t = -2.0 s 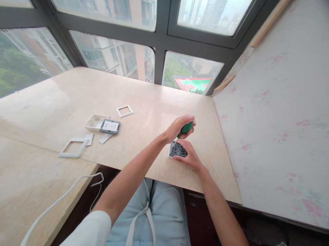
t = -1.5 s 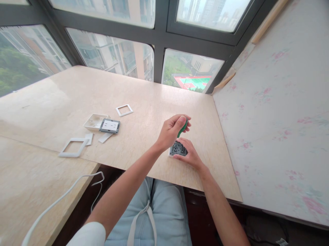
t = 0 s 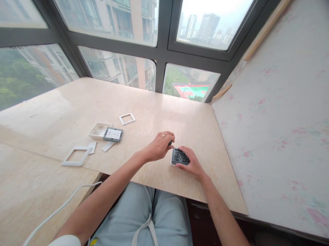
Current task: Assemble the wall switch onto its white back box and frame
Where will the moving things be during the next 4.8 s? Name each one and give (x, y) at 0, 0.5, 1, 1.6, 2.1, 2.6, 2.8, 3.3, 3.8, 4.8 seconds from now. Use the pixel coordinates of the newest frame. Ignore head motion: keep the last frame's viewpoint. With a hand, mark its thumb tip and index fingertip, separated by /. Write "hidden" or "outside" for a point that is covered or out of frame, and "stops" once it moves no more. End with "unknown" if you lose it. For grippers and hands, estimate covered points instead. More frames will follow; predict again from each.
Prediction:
green-handled screwdriver: (170, 143) (181, 140) (189, 138) (188, 142) stops
wall switch on white back box: (180, 157) (180, 157) (180, 159) (180, 159) (180, 159) (180, 159) (180, 159) (180, 157) (187, 153) (192, 156)
white switch rocker: (108, 146) (108, 146) (108, 146) (108, 146) (108, 146) (108, 146) (108, 150) (140, 148) (180, 152) (186, 154)
left hand: (172, 145)/(174, 144) (174, 140)/(177, 137) (196, 145)/(201, 134) (196, 143)/(196, 139) (135, 144)/(137, 146) (107, 150)/(105, 145) (106, 153)/(104, 147) (139, 149)/(143, 147) (184, 151)/(184, 150) (187, 156)/(189, 158)
right hand: (176, 165)/(178, 148) (176, 165)/(179, 147) (195, 153)/(192, 155) (191, 154)/(189, 157) (192, 154)/(191, 155) (192, 153)/(193, 152) (181, 162)/(186, 147) (180, 167)/(188, 145) (181, 163)/(197, 143) (182, 163)/(197, 144)

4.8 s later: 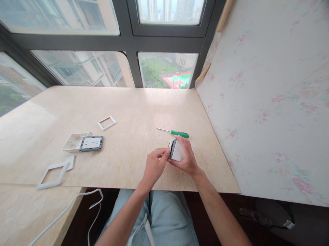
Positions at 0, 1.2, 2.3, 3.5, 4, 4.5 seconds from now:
wall switch on white back box: (175, 150) (172, 151) (165, 155) (161, 156) (161, 156) (162, 150)
white switch rocker: (170, 148) (176, 149) (169, 154) (164, 154) stops
white switch rocker: (70, 163) (70, 163) (70, 163) (72, 164) (66, 167) (130, 150)
left hand: (170, 151)/(174, 152) (186, 168)/(182, 149) (164, 168)/(159, 145) (159, 167)/(155, 151) (156, 166)/(154, 153) (155, 164)/(155, 153)
right hand: (167, 159)/(177, 136) (172, 161)/(180, 137) (167, 168)/(166, 147) (68, 174)/(66, 162) (59, 179)/(65, 160) (129, 152)/(130, 140)

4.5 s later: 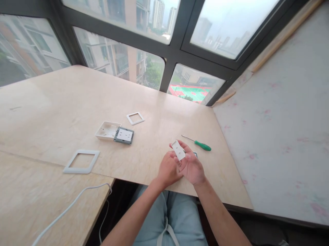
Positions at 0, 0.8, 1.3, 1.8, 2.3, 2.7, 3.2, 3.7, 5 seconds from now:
wall switch on white back box: (193, 156) (189, 157) (187, 156) (185, 157) (182, 157) (182, 159) (186, 158) (188, 161) (188, 161)
white switch rocker: (194, 159) (194, 156) (191, 155) (188, 154) (185, 153) (187, 154) (190, 156) (192, 161) (192, 161)
white switch rocker: (178, 150) (196, 158) (193, 158) (190, 156) (185, 157) (184, 158) (185, 157) (186, 160) (186, 161)
left hand: (186, 168)/(186, 158) (189, 167)/(186, 146) (191, 167)/(186, 146) (190, 168)/(185, 146) (184, 167)/(181, 148) (182, 169)/(178, 151) (180, 168)/(178, 149) (180, 171)/(180, 151) (92, 158)/(65, 151)
right hand: (185, 153)/(177, 141) (195, 162)/(195, 150) (194, 161)/(191, 151) (191, 163)/(189, 153) (186, 166)/(185, 153) (183, 168)/(182, 153) (187, 168)/(188, 153) (198, 166)/(196, 156) (188, 172)/(195, 154)

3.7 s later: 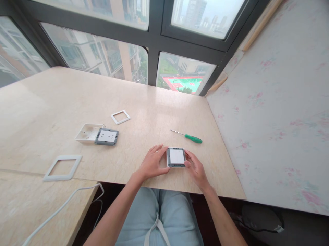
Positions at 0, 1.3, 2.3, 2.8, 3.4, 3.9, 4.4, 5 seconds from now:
large white square frame: (63, 168) (64, 168) (67, 170) (98, 157) (178, 155) stops
left hand: (168, 168)/(168, 147) (70, 164)/(38, 161) (74, 175)/(49, 167) (99, 171)/(84, 151) (172, 164)/(176, 143) (173, 166)/(178, 144) stops
right hand: (185, 161)/(185, 150) (176, 168)/(184, 149) (176, 169)/(185, 149) (176, 169)/(185, 149) (176, 167)/(185, 147) (181, 168)/(188, 147) stops

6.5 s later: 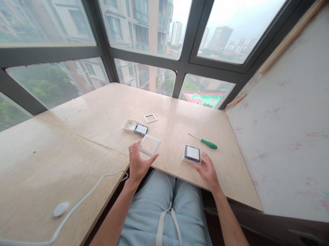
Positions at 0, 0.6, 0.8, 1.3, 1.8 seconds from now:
large white square frame: (150, 146) (109, 151) (108, 151) (105, 152) hidden
left hand: (157, 153)/(142, 140) (113, 153)/(101, 148) (111, 156)/(102, 151) (151, 120)/(149, 111) (150, 123)/(147, 113)
right hand: (196, 164)/(202, 152) (200, 165)/(205, 155) (204, 161)/(209, 152) (205, 160)/(209, 156) (204, 160)/(206, 157)

